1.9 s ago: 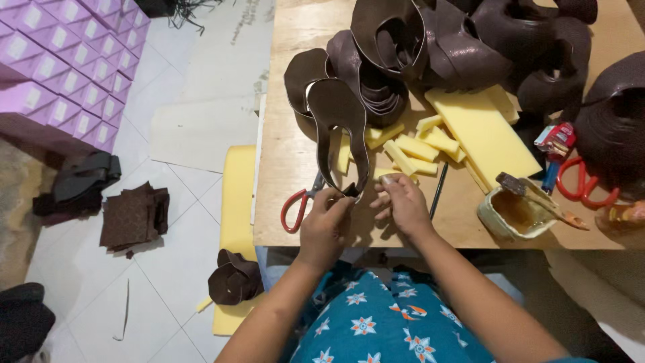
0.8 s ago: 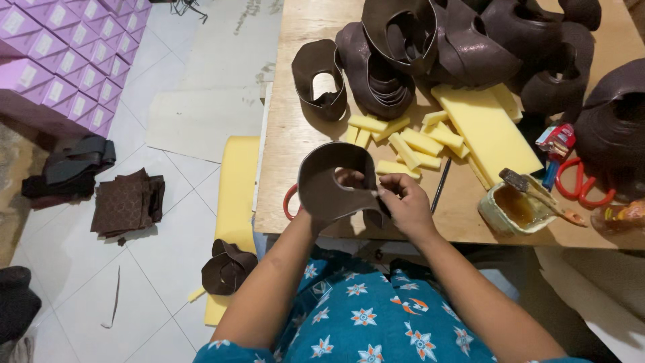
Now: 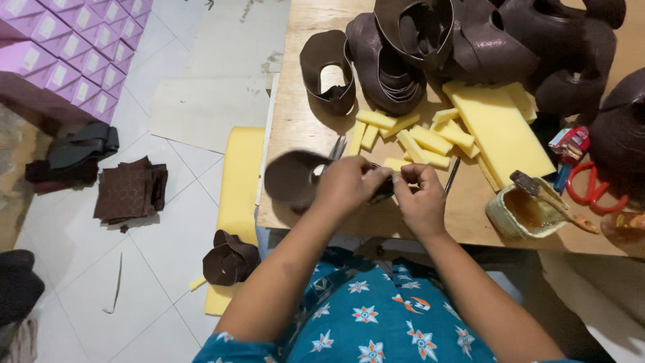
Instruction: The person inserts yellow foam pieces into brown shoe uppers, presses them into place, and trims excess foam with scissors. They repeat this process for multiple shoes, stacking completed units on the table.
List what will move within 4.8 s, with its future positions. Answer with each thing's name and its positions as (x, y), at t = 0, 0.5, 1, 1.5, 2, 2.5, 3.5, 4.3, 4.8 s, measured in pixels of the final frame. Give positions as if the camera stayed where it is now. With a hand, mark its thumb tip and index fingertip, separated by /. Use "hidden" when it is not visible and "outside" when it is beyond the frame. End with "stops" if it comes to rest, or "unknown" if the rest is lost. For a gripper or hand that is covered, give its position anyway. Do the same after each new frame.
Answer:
brown leather shoe upper: (317, 179) (328, 195) (332, 199) (339, 206) (341, 212) (345, 204) (345, 203) (348, 197) (348, 203)
yellow foam strip: (411, 147) (411, 147) (411, 147) (411, 147) (411, 147) (416, 143) (399, 187) (403, 168) (407, 168)
left hand: (387, 169)/(373, 170) (394, 195)/(383, 192) (381, 192)/(377, 186) (385, 194)/(377, 184) (388, 205)/(396, 187) (387, 194)/(386, 175) (396, 193)/(385, 174) (392, 196)/(382, 167) (390, 195)/(385, 189)
right hand: (397, 179)/(406, 171) (398, 182)/(406, 175) (398, 188)/(411, 168) (403, 188)/(407, 177) (408, 182)/(411, 172) (419, 152)/(433, 135) (410, 200)/(416, 195) (395, 186)/(408, 160) (405, 182)/(416, 163)

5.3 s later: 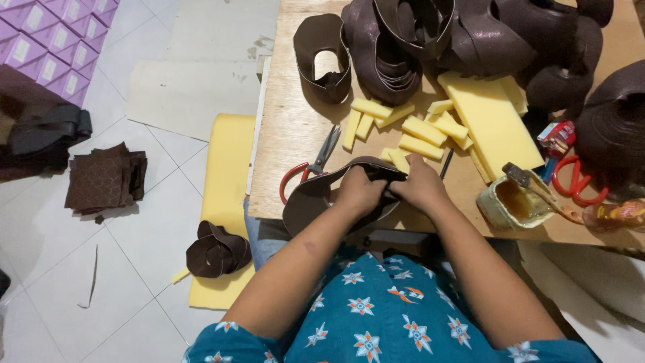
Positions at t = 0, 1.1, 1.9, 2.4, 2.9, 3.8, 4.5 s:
yellow foam strip: (399, 161) (386, 169) (389, 171) hidden hidden hidden hidden
left hand: (384, 183)/(373, 177) (380, 183)/(375, 171) (376, 164)/(381, 181) (381, 182)/(382, 173) (382, 183)/(372, 192) (382, 190)/(371, 196) (380, 187)/(370, 190)
right hand: (391, 185)/(409, 158) (388, 175)/(392, 160) (395, 168)/(396, 165) (388, 164)/(397, 164) (393, 181)/(403, 177) (394, 182)/(399, 190) (393, 188)/(398, 188)

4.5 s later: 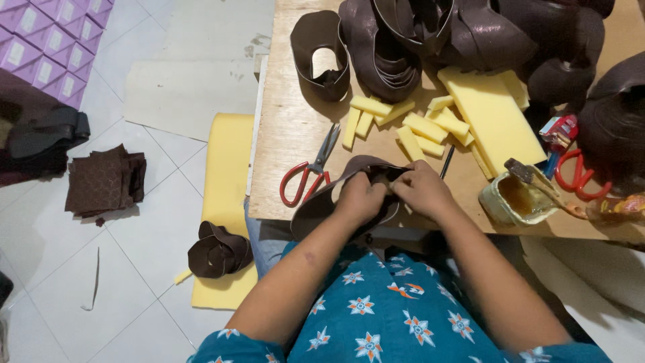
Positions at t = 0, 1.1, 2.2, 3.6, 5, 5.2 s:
brown leather shoe upper: (343, 198) (346, 200) (349, 209) (333, 184) (341, 190) (341, 190)
yellow foam strip: hidden (389, 184) hidden (387, 181) (389, 166) (389, 164)
left hand: (381, 185)/(371, 188) (381, 195)/(375, 197) (390, 197)/(383, 210) (381, 185)/(374, 167) (384, 180)/(370, 159) (383, 171)/(374, 159)
right hand: (394, 186)/(399, 186) (406, 187)/(403, 179) (399, 189)/(401, 180) (389, 171)/(390, 165) (394, 176)/(405, 165) (394, 173)/(403, 169)

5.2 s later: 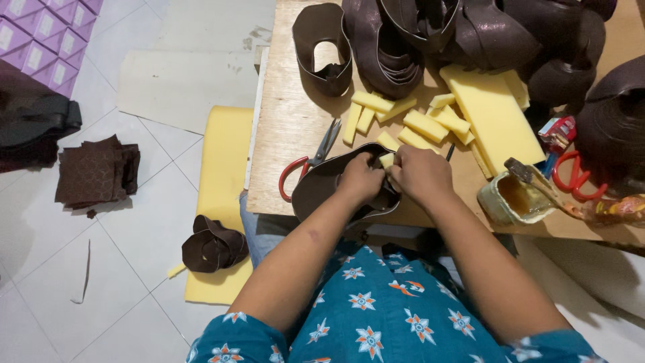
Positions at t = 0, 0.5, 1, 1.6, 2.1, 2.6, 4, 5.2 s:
yellow foam strip: (388, 161) (392, 179) (390, 173) (388, 173) (387, 173) hidden hidden hidden
left hand: (382, 168)/(372, 156) (383, 173)/(375, 161) (381, 174)/(370, 161) (381, 168)/(379, 170) (380, 168)/(369, 176) (391, 182)/(383, 182) (388, 183)/(379, 200) (374, 176)/(374, 180)
right hand: (393, 170)/(402, 166) (390, 166)/(399, 162) (385, 168)/(390, 162) (392, 168)/(399, 169) (393, 175)/(404, 175) (398, 185)/(406, 180) (397, 177)/(400, 159) (395, 170)/(392, 157)

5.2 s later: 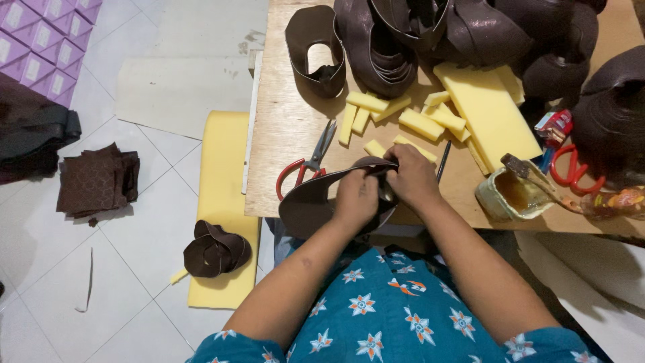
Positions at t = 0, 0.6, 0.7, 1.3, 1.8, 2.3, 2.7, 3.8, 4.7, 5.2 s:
thin black stick tool: (442, 161) (442, 161) (442, 161) (442, 161) (442, 161) (442, 161) (442, 161) (439, 164) (418, 166) (452, 145)
left hand: (373, 175)/(372, 179) (381, 179)/(383, 176) (380, 176)/(382, 173) (378, 175)/(381, 175) (377, 178)/(381, 180) (382, 171)/(382, 175) (365, 159)/(375, 168) (403, 170)/(377, 168) (383, 172)/(375, 177) (385, 176)/(378, 171)
right hand: (393, 169)/(390, 156) (392, 169)/(395, 158) (394, 172)/(396, 162) (390, 187)/(394, 166) (393, 183)/(389, 169) (393, 183)/(394, 170) (386, 183)/(395, 167) (425, 173)/(451, 160) (396, 170)/(395, 162) (425, 151)/(421, 145)

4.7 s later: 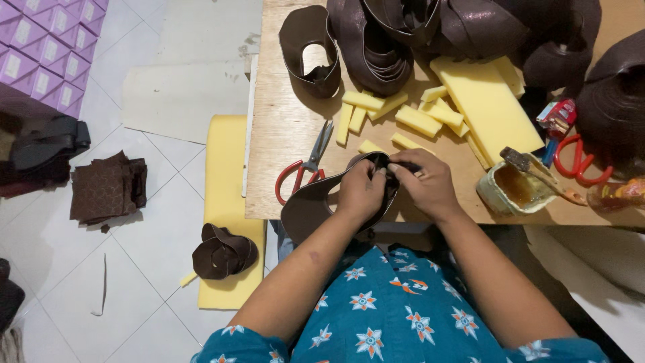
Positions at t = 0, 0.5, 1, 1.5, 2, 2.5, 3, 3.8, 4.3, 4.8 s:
thin black stick tool: (408, 167) (441, 144) (393, 155) (394, 153) (408, 147) (425, 173) (425, 171) (418, 177) (420, 181) (421, 185)
left hand: (383, 170)/(375, 176) (385, 175)/(378, 170) (372, 174)/(375, 159) (376, 179)/(376, 155) (377, 179)/(371, 160) (399, 183)/(380, 191) (387, 182)/(382, 188) stops
right hand: (395, 168)/(394, 160) (424, 148)/(420, 142) (385, 163)/(394, 150) (382, 161)/(394, 147) (393, 149)/(400, 149) (400, 197)/(394, 179) (399, 187)/(398, 179) (410, 176)/(411, 179) (411, 178)/(412, 181) (409, 187)/(409, 187)

